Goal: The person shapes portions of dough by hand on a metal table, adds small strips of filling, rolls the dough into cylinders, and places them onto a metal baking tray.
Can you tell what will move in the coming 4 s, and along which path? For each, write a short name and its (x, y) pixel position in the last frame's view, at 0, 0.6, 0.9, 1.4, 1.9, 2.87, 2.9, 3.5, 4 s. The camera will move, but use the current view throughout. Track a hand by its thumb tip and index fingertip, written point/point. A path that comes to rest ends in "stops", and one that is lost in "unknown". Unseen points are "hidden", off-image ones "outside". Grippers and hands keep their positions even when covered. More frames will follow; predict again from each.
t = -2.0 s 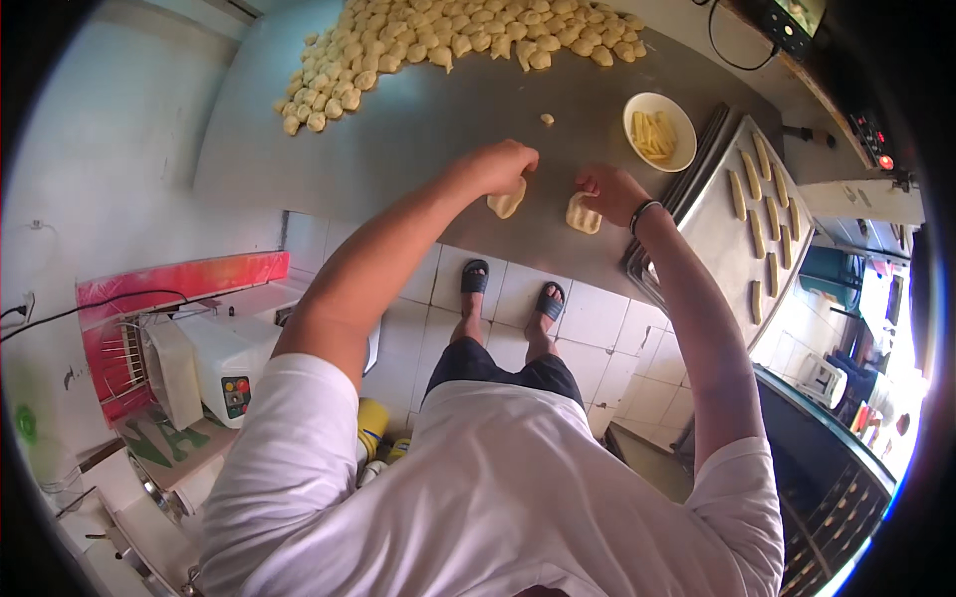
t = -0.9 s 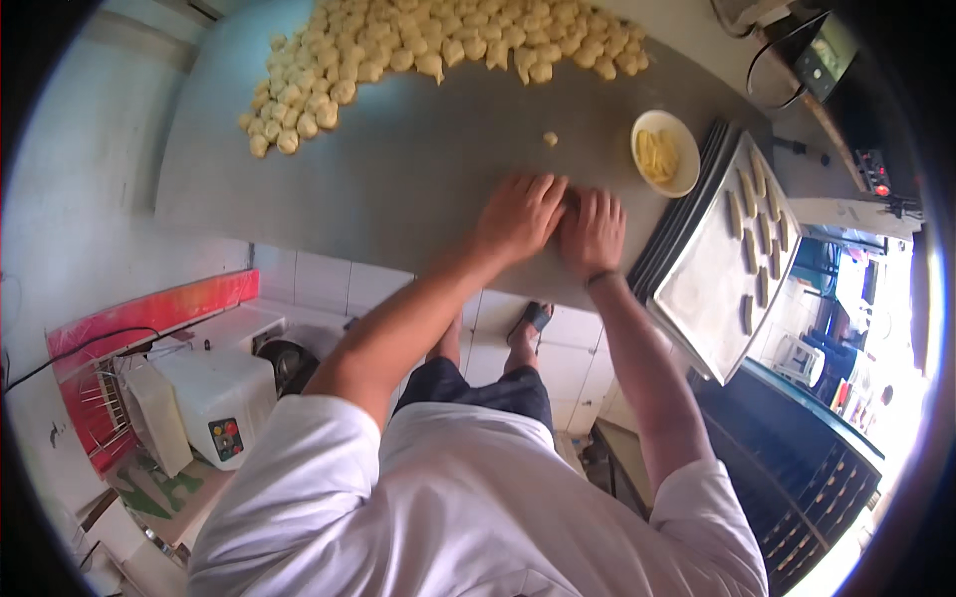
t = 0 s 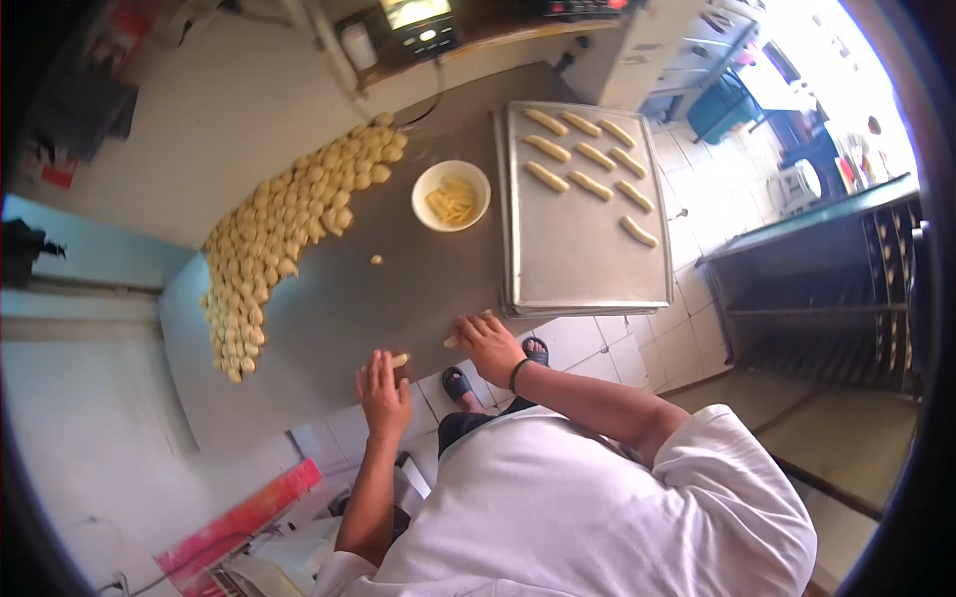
pale dough piece: (396, 361) (559, 212) (545, 218) stops
pale dough piece: (454, 342) (591, 220) (600, 228) stops
pale dough piece: hidden hidden hidden hidden (318, 351) (452, 385) (455, 387) (222, 388) (366, 326)
pale dough piece: hidden hidden hidden hidden (327, 356) (479, 385) (482, 384) (444, 332) (420, 297)
left hand: (406, 378)/(390, 352) (551, 222)/(556, 206) (493, 315)/(498, 293) (317, 396)/(309, 385) (290, 398)/(281, 387) (452, 390)/(455, 365) (457, 392)/(459, 367) (235, 361)/(222, 346) (370, 338)/(364, 326)
right hand: (466, 350)/(457, 324) (597, 237)/(597, 217) (577, 311)/(570, 296) (323, 330)/(309, 319) (338, 352)/(343, 345) (496, 367)/(475, 357) (494, 372)/(477, 359) (494, 282)/(483, 246) (443, 304)/(427, 294)

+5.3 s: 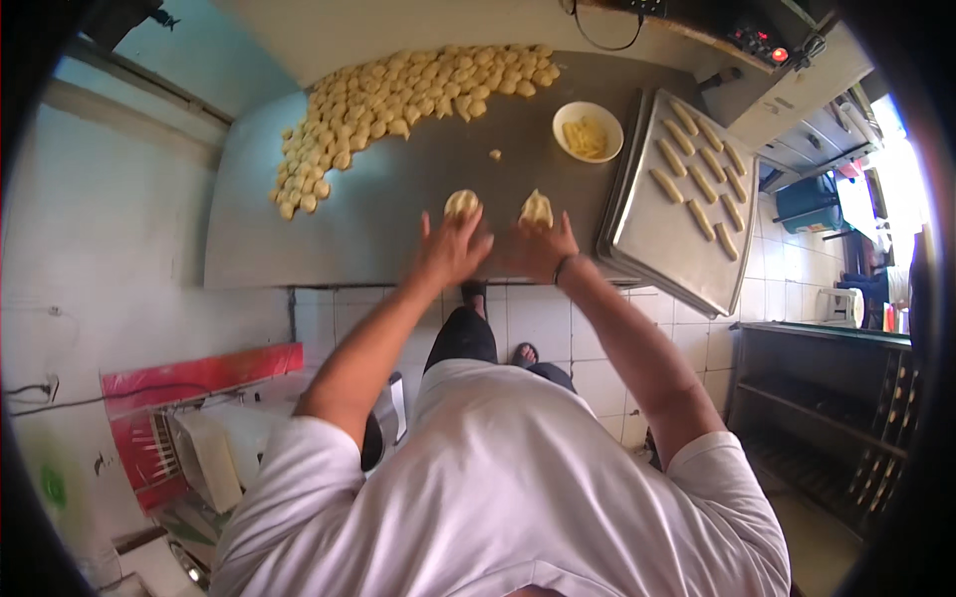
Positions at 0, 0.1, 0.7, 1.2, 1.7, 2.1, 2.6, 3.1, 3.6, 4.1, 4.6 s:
yellow filling strip: hidden hidden hidden hidden (588, 145) (601, 161) hidden hidden hidden (456, 207) (456, 207)
yellow filling strip: hidden hidden hidden hidden (595, 142) (614, 163) (586, 177) (561, 189) (539, 200) (534, 210) (534, 210)
left hand: (483, 255)/(472, 218) (483, 265)/(472, 226) (433, 246)/(429, 224) (463, 186)/(467, 171) (590, 154)/(591, 152) (604, 170)/(602, 171) (614, 191)/(617, 170) (549, 244)/(548, 240) (440, 196)/(441, 192) (425, 203)/(420, 176) (656, 22)/outside
right hand: (504, 262)/(517, 223) (506, 268)/(517, 228) (603, 141)/(609, 140) (604, 139)/(604, 138) (600, 161)/(593, 156) (617, 177)/(609, 176) (613, 211)/(605, 212) (553, 248)/(544, 240) (546, 208)/(546, 209) (729, 15)/(730, 5) unknown

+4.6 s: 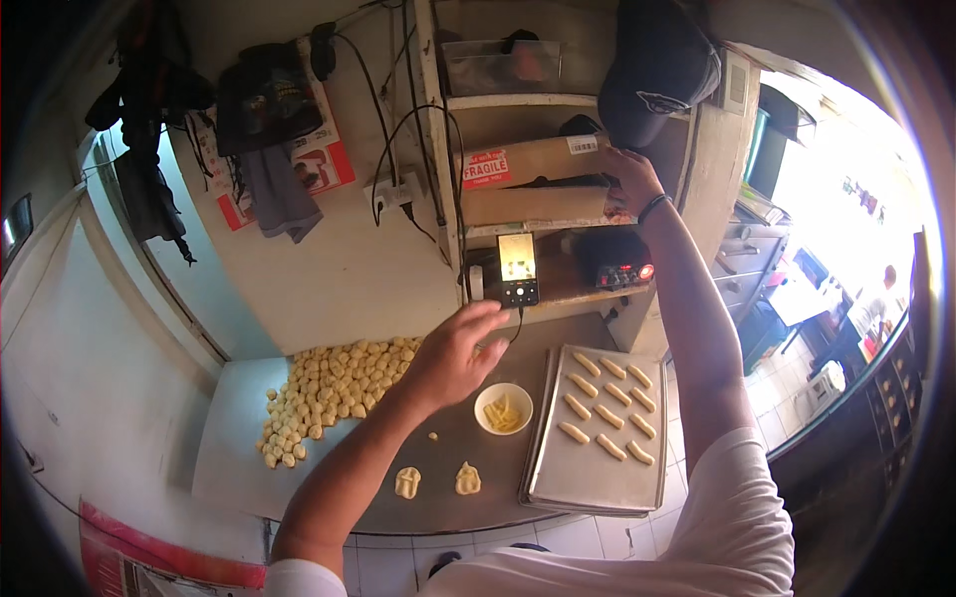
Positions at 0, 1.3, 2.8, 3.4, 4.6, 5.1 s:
brown cardboard box: (538, 182) (539, 389) (193, 502) (193, 500) (212, 478) (205, 471)
white charger with cable: hidden (492, 405) (227, 529) (231, 525) (216, 494) (217, 487)
left hand: (501, 342)/(503, 314) (428, 458)/(448, 424) (230, 567)/(235, 549) (230, 563)/(233, 541) (203, 508)/(217, 505) (235, 520)/(251, 521)
right hand: (605, 147)/(599, 152) (704, 235)/(684, 201) (288, 497)/(259, 471) (294, 495)/(265, 470) (385, 512)/(380, 496) (424, 532)/(419, 524)

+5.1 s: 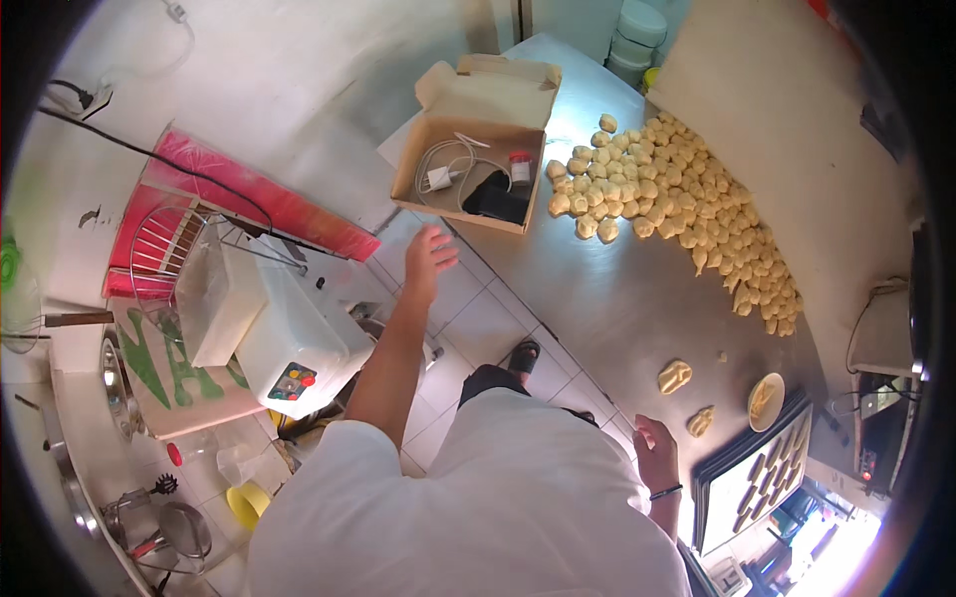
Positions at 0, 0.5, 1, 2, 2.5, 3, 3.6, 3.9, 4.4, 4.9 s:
white charger with cable: (439, 178) (439, 178) (435, 167) (421, 133) (417, 96) (435, 123) (451, 155) (435, 166) (440, 174) (440, 174)
left hand: (423, 223)/(435, 228) (451, 256)/(458, 256) (448, 170)/(435, 158) (431, 111)/(431, 117) (423, 66)/(424, 73) (443, 102)/(441, 109) (456, 157)/(441, 152) (446, 181)/(437, 166) (559, 319)/(564, 307) (659, 403)/(673, 387)
right hand: (638, 434)/(639, 418) (637, 437)/(639, 422) (636, 440)/(639, 424) (632, 450)/(637, 435) (630, 454)/(636, 440) (628, 454)/(633, 441) (630, 455)/(635, 441) (626, 454)/(631, 440) (640, 455)/(642, 444) (680, 439)/(686, 423)

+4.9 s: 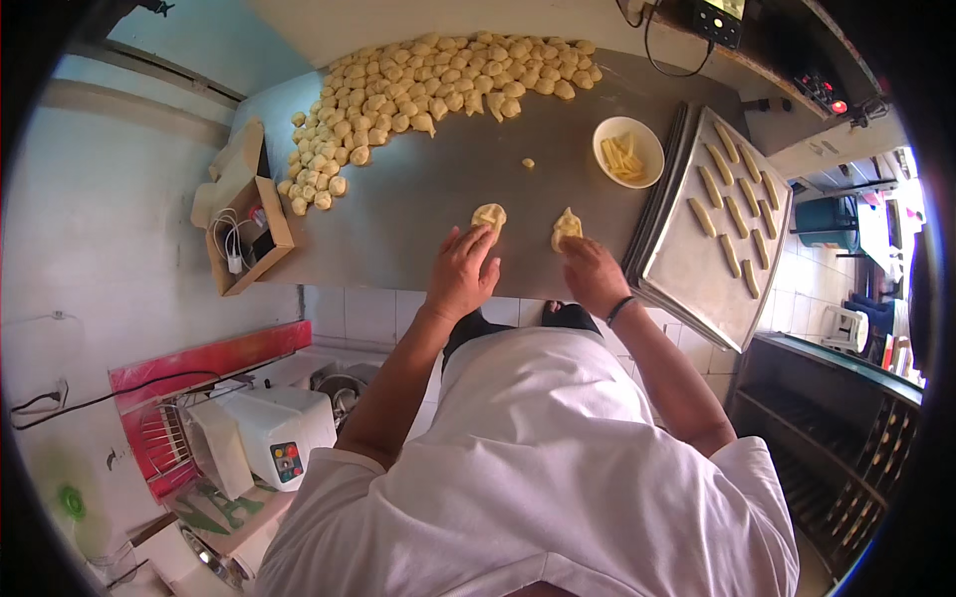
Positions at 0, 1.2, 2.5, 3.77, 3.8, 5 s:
pale dough piece: (487, 222) hidden (471, 205) (705, 280) stops
pale dough piece: (566, 231) hidden (543, 218) (734, 309) stops
left hand: (495, 260)/(492, 236) (532, 192)/(532, 171) (522, 174)/(504, 140) (670, 286)/(685, 274) (660, 283)/(676, 270) (363, 180)/(360, 164)
right hand: (571, 268)/(564, 249) (547, 195)/(544, 182) (522, 183)/(538, 157) (723, 330)/(728, 318) (719, 329)/(723, 317) (516, 260)/(511, 256)

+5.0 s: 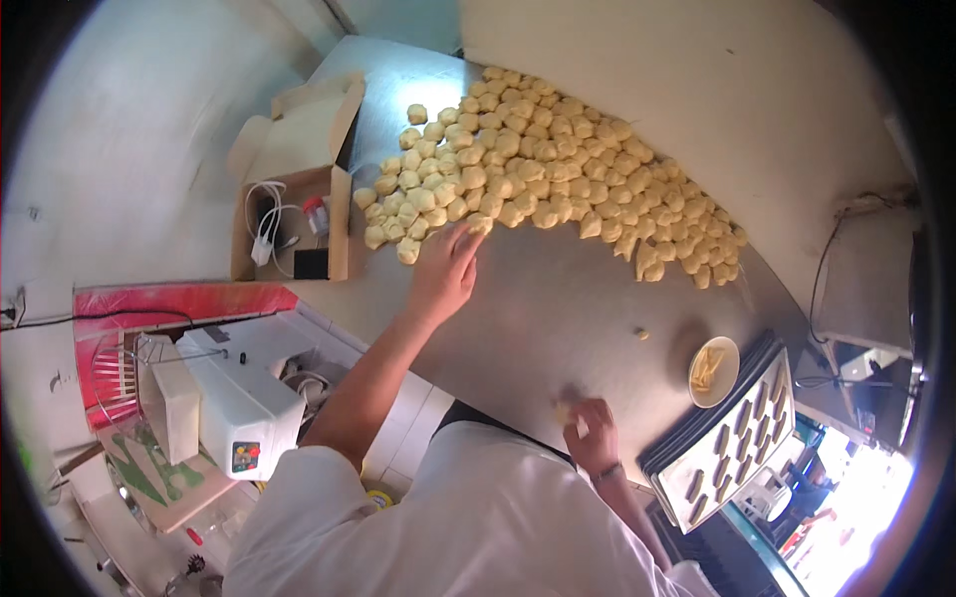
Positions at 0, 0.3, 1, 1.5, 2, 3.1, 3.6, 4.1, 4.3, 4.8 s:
pale dough piece: (478, 224) (564, 294) (572, 381) (561, 380) (588, 401) (564, 387) (568, 392) (570, 378) (571, 372) (574, 359)
pale dough piece: (563, 412) (642, 422) (630, 408) (632, 419) (632, 419) (621, 404) (625, 415) (629, 403) (630, 398) (633, 386)
left hand: (471, 254)/(479, 238) (554, 293)/(558, 288) (578, 399)/(581, 365) (555, 444)/(564, 407) (594, 389)/(612, 373) (577, 363)/(585, 362) (565, 402)/(580, 389) (602, 375)/(606, 364) (608, 385)/(615, 360) (622, 342)/(632, 303)
right hand: (576, 414)/(574, 408) (638, 427)/(633, 417) (592, 417)/(618, 387) (673, 395)/(672, 385) (715, 362)/(708, 362) (631, 389)/(628, 384) (622, 426)/(621, 409) (610, 385)/(615, 375) (611, 385)/(627, 366) (626, 342)/(652, 316)

